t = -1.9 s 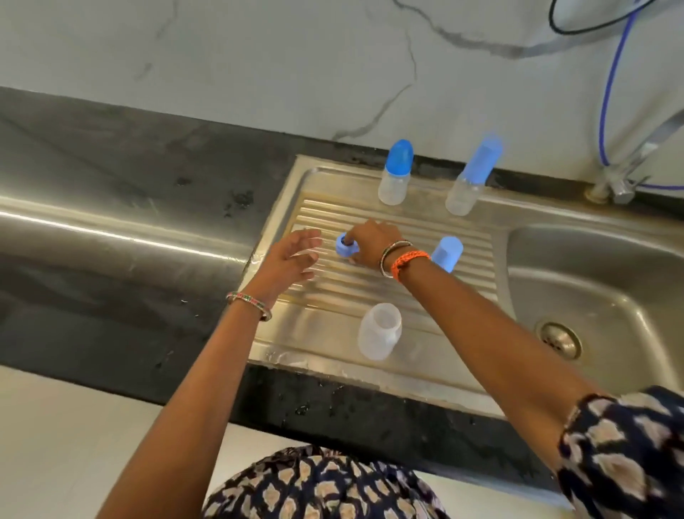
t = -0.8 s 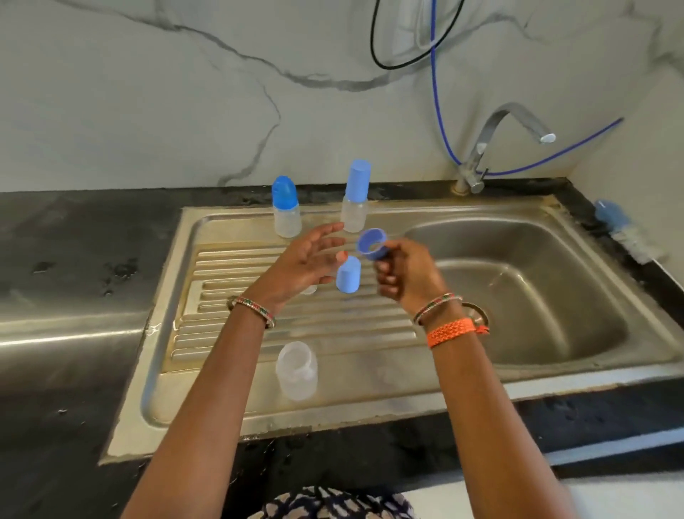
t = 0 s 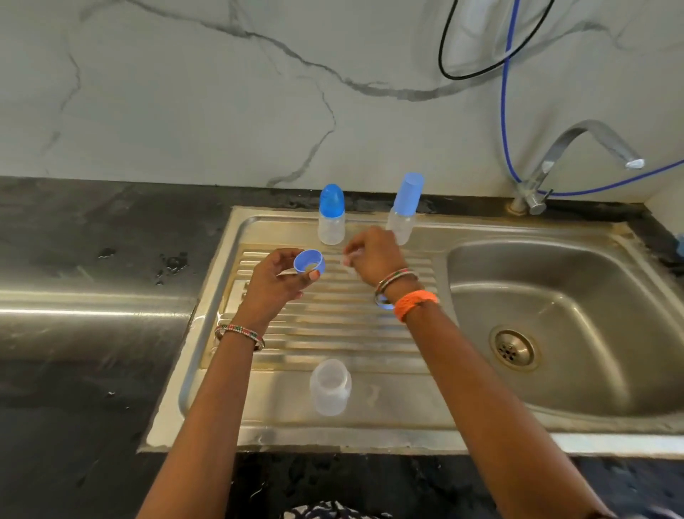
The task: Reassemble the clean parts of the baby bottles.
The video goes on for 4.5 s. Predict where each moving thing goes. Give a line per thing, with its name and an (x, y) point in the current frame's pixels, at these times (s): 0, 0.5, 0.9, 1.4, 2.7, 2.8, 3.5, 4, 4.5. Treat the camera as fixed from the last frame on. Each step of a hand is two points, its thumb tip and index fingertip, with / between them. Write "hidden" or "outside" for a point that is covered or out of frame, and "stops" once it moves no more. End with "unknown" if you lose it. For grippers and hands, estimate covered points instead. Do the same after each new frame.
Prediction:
blue bottle screw ring: (309, 262) (432, 252) (441, 263) (449, 268) (412, 252) (417, 247) (436, 239) (377, 309) (331, 376)
clear bottle nipple: (348, 262) (509, 325) (521, 308) (479, 243) (419, 259) (424, 254) (438, 244) (397, 300) (332, 365)
left hand: (318, 272)/(307, 253) (439, 263)/(429, 242) (452, 267)/(438, 250) (457, 278)/(451, 251) (391, 259)/(394, 247) (396, 254)/(402, 242) (409, 237)/(415, 228) (308, 295)/(318, 270) (328, 409)/(310, 360)
right hand: (352, 256)/(348, 253) (524, 319)/(520, 319) (520, 319)/(527, 301) (478, 248)/(474, 234) (394, 258)/(405, 237) (399, 252)/(411, 233) (415, 249)/(431, 223) (374, 313)/(377, 292) (333, 385)/(313, 365)

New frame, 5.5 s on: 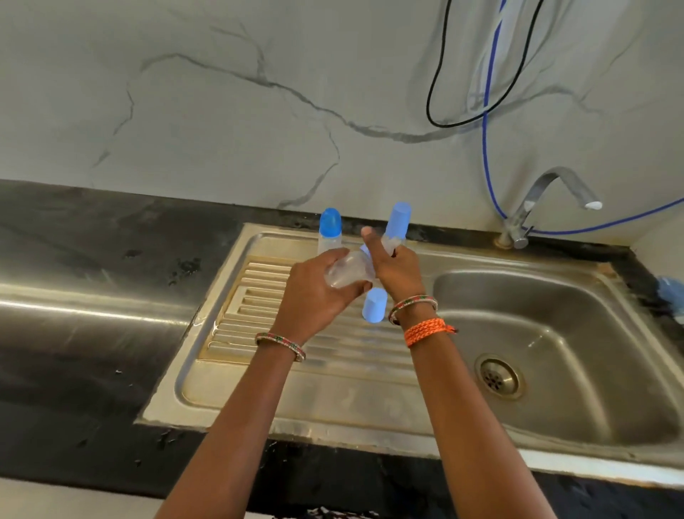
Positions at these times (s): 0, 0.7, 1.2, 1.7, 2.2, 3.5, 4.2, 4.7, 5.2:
blue bottle screw ring: (367, 255) (358, 262) (341, 254) (442, 262) (435, 263) hidden hidden hidden hidden
clear bottle nipple: hidden (371, 256) (350, 239) (455, 249) (450, 250) hidden hidden hidden hidden
clear baby bottle body: (346, 270) (341, 279) (328, 270) (424, 282) (412, 285) (321, 251) (279, 234) (283, 238) (282, 241)
light blue bottle cap: (374, 305) (374, 305) (406, 234) (522, 286) (483, 236) (324, 203) (275, 209) (282, 210) (281, 214)
left hand: (368, 282)/(352, 252) (354, 289)/(339, 261) (342, 273)/(324, 258) (437, 280)/(424, 269) (423, 275)/(417, 266) (345, 264)/(323, 241) (283, 244)/(279, 227) (284, 244)/(281, 229) (280, 246)/(281, 233)
right hand: (361, 229)/(369, 260) (353, 257)/(363, 256) (394, 241)/(402, 222) (516, 291)/(528, 276) (502, 218)/(502, 227) (312, 227)/(352, 176) (271, 226)/(279, 215) (273, 229)/(283, 214) (269, 231)/(286, 219)

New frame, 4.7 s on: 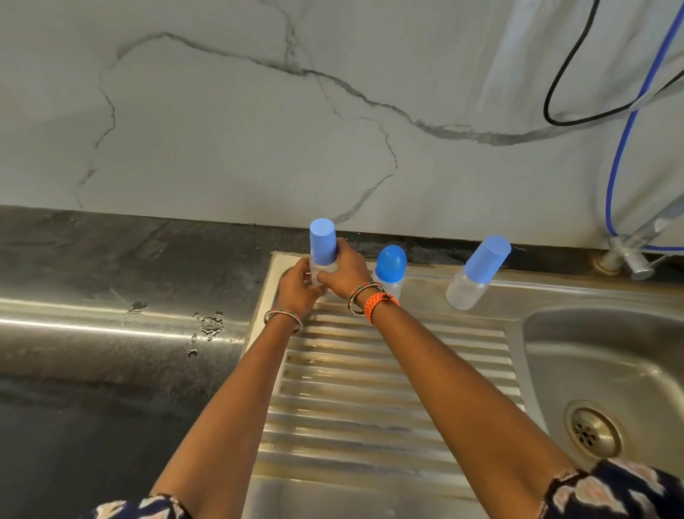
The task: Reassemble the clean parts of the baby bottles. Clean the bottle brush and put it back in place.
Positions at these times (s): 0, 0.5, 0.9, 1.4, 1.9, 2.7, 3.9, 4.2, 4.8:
left hand: (328, 287)/(322, 266) (323, 289)/(322, 270) (312, 300)/(298, 268) (387, 356)/(403, 347) (566, 414)/(588, 414) (667, 263)/(652, 273) (655, 263)/(655, 280) (657, 267)/(642, 270) outside
right hand: (314, 271)/(325, 247) (310, 275)/(330, 256) (310, 277)/(338, 240) (448, 332)/(443, 318) (626, 397)/(619, 384) (646, 282)/(643, 281) (643, 277)/(636, 275) (648, 278)/(638, 276) outside

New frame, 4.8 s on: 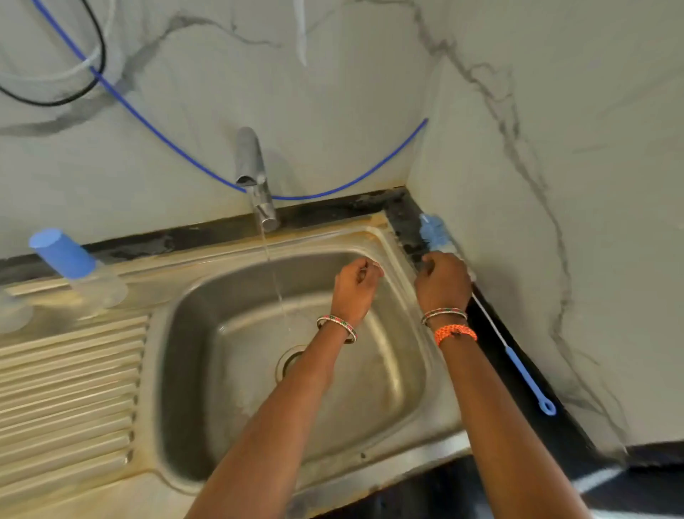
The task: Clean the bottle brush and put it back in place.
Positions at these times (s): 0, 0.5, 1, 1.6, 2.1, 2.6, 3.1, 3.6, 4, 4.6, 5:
blue and white bottle brush: (454, 255) (438, 269) (264, 252) (244, 248) (239, 250) (258, 249) (272, 260) (280, 247) (257, 257) (289, 267) (281, 270)
left hand: (373, 266)/(381, 279) (403, 302)/(408, 311) (280, 268)/(278, 262) (260, 254)/(262, 251) (261, 259)/(259, 252) (273, 263)/(281, 271) (273, 267)/(275, 263) (284, 255)/(283, 257) (263, 265)/(261, 258) (272, 261)/(270, 258) (263, 263)/(260, 260)
right hand: (429, 269)/(425, 262) (472, 307)/(463, 300) (300, 268)/(304, 272) (257, 251)/(260, 248) (255, 260)/(257, 249) (264, 254)/(262, 251) (282, 263)/(274, 263) (283, 257)/(282, 255) (268, 268)/(261, 264) (290, 271)/(287, 264) (283, 270)/(279, 266)

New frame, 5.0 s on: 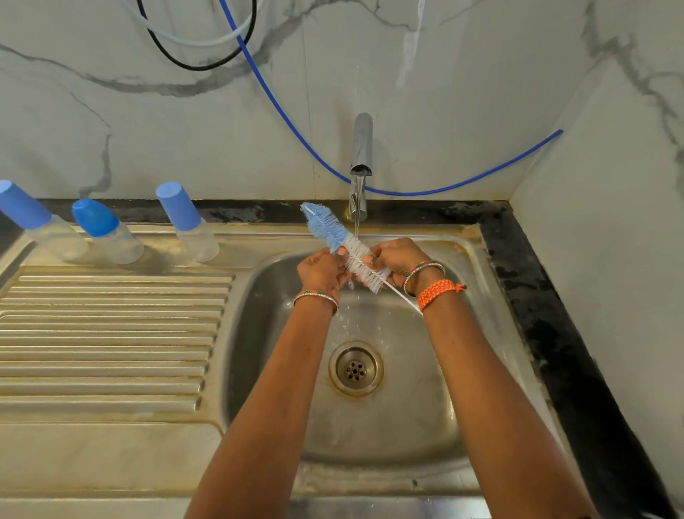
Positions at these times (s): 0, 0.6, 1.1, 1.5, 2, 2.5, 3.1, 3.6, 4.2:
blue and white bottle brush: (361, 264) (369, 266) (373, 273) (382, 288) (402, 277) (369, 254) (428, 284) (439, 263) (406, 251)
left hand: (348, 254)/(344, 249) (350, 235)/(351, 242) (351, 244)/(353, 251) (363, 250)/(364, 254) (355, 246)/(354, 240) (321, 235)/(317, 229) (357, 238)/(368, 230) (343, 225)/(354, 230) (360, 240)/(349, 229)
right hand: (366, 265)/(362, 260) (375, 266)/(373, 260) (344, 242)/(351, 253) (360, 255)/(358, 250) (379, 250)/(379, 242) (342, 232)/(343, 225) (400, 258)/(401, 249) (376, 251)/(366, 243) (398, 266)/(420, 232)

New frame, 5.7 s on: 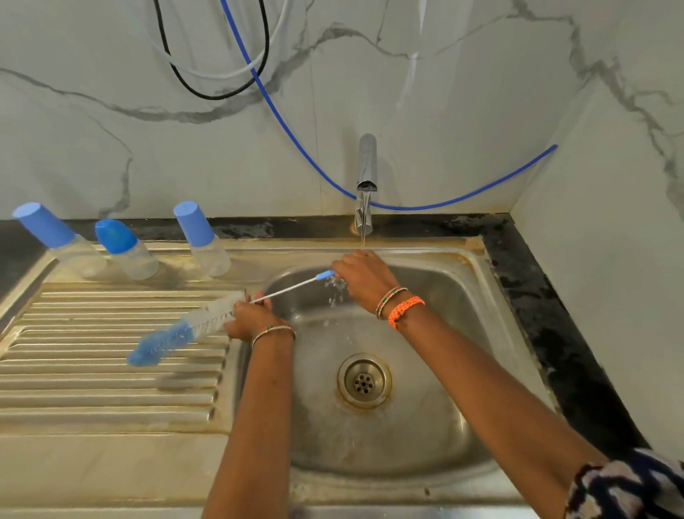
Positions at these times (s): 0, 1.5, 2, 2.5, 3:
blue and white bottle brush: (217, 315) (384, 279) (372, 289) (392, 324) (379, 336)
left hand: (246, 303)/(235, 301) (366, 263)/(365, 264) (351, 273)/(354, 271) (307, 301)/(322, 314) (313, 311)/(327, 313)
right hand: (345, 273)/(333, 268) (424, 251)/(425, 270) (361, 213)/(364, 241) (437, 340)/(425, 331) (422, 356)/(415, 354)

